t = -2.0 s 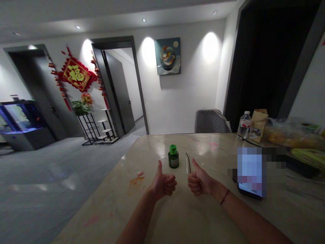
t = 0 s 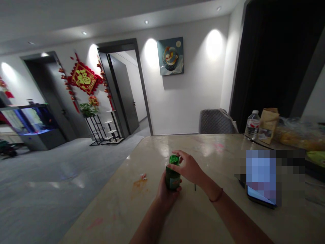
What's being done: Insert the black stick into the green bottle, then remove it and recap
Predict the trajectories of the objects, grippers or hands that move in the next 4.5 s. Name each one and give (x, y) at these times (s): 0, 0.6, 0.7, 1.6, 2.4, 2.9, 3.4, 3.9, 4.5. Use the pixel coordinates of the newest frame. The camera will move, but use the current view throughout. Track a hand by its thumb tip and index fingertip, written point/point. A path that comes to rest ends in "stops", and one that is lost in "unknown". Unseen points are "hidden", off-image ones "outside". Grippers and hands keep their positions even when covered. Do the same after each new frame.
green bottle cap: (174, 161) (175, 161) (176, 161) (179, 164) (180, 164) (181, 165) (180, 159) (195, 157) (200, 162)
right hand: (169, 165)/(171, 154) (172, 166)/(171, 158) (174, 167)/(170, 159) (177, 170)/(175, 154) (179, 172)/(175, 152) (180, 172)/(179, 145) (181, 166)/(178, 145) (193, 158)/(197, 154) (199, 165)/(203, 157)

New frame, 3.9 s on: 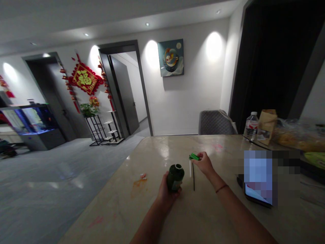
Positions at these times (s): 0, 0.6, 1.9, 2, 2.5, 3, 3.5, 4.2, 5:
green glass bottle: (175, 180) (175, 179) (179, 171) stops
green bottle cap: (194, 157) (200, 162) stops
short white stick: (190, 169) (190, 169) (190, 169) (190, 169) (190, 169) (190, 172) (183, 153) (179, 162) (179, 162)
left hand: (170, 172)/(178, 177) (169, 172)/(178, 177) (175, 174)/(175, 167) (176, 175)/(175, 168) (177, 182)/(175, 169) stops
right hand: (192, 159)/(196, 154) (199, 165)/(203, 158) (179, 176)/(179, 161) (180, 176)/(180, 163) (190, 164)/(189, 164) (193, 172)/(193, 172) (186, 150)/(185, 150) (184, 155)/(181, 155) (193, 173)/(191, 172)

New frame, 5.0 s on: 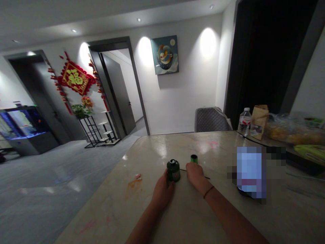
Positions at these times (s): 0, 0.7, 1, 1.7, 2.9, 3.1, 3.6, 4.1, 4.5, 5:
green glass bottle: (174, 171) (173, 172) (173, 172) (174, 172) (172, 163) (172, 159) (173, 154) stops
thin black stick: (186, 171) (187, 144) (185, 145) (176, 149) (175, 144) (176, 142) (177, 138) stops
left hand: (172, 183)/(169, 168) (172, 184)/(168, 169) (172, 183)/(168, 169) (169, 183)/(169, 168) (161, 183)/(166, 176) (161, 183)/(166, 177) (162, 183)/(166, 178) (160, 174)/(161, 158) (156, 178)/(162, 166) (155, 176)/(157, 177)
right hand: (188, 172)/(185, 171) (184, 147)/(186, 148) (180, 151)/(183, 152) (178, 165)/(177, 162) (171, 171)/(173, 162) (171, 167)/(174, 160) (173, 163)/(176, 154) (188, 165)/(177, 152) (186, 165)/(179, 159) (171, 146)/(172, 147)

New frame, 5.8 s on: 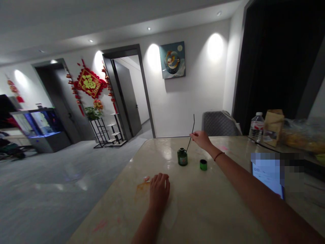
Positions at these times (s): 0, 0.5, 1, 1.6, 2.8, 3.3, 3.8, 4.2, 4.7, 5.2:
green glass bottle: (182, 159) (182, 159) (182, 159) (182, 159) (178, 180) (178, 181) (179, 180) (183, 173) (187, 169) (187, 169)
green bottle cap: (204, 165) (204, 165) (192, 155) (181, 145) (179, 166) (178, 167) (178, 166) (182, 160) (186, 157) (186, 157)
thin black stick: (192, 134) (197, 174) stops
short white stick: (191, 135) (206, 180) (206, 180) (206, 180) (206, 180) (206, 180) (206, 180) (207, 178) (209, 176) (209, 176)
left hand: (166, 180)/(168, 180) (167, 181)/(169, 181) (167, 180)/(169, 181) (167, 181)/(170, 182) (182, 190)/(179, 175) (183, 190)/(179, 176) (183, 189)/(178, 176) (185, 180)/(179, 173) (183, 175)/(174, 179) (168, 169)/(175, 192)
right hand: (190, 136)/(191, 141) (201, 165)/(200, 162) (206, 166)/(203, 163) (180, 149)/(182, 144) (192, 160)/(188, 154) (198, 155)/(192, 155) (199, 158)/(197, 162) (208, 177)/(206, 172) (205, 173)/(213, 174) (211, 161)/(218, 185)

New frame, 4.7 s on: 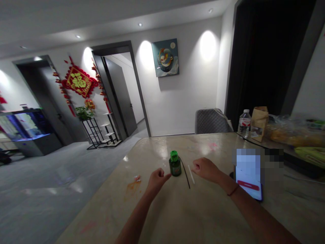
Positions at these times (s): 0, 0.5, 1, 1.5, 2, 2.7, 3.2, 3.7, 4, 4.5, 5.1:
green glass bottle: (175, 167) (175, 167) (175, 167) (174, 169) (175, 175) (167, 185) (169, 187) stops
green bottle cap: (174, 156) (174, 156) (174, 156) (174, 156) (175, 160) (167, 168) (170, 171) stops
left hand: (171, 173)/(162, 177) (155, 169)/(162, 190) (167, 169)/(166, 178) (171, 190)/(169, 197) (170, 187)/(168, 189) (173, 189)/(165, 177) (175, 192)/(167, 178) (176, 193)/(168, 180) stops
right hand: (192, 170)/(199, 171) (198, 159)/(202, 181) (182, 151)/(183, 160) (170, 160)/(173, 156) (170, 165)/(173, 163) (160, 169)/(168, 171) (165, 168)/(169, 163) (170, 178)/(166, 163) (165, 175)/(166, 164) (164, 175)/(166, 162) (165, 176)/(167, 161)

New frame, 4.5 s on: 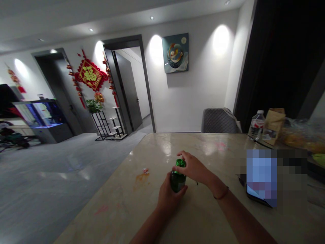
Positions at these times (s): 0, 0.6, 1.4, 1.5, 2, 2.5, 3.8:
green bottle cap: (181, 164) (181, 165) (182, 164) (182, 164) (195, 153) (206, 162) (210, 166)
thin black stick: (197, 183) (197, 183) (197, 183) (197, 183) (197, 183) (197, 183) (190, 167)
right hand: (174, 168)/(177, 156) (175, 169)/(177, 155) (177, 174)/(175, 153) (176, 171)/(174, 152) (190, 156)/(189, 149) (204, 162)/(206, 159) (193, 169)/(190, 169)

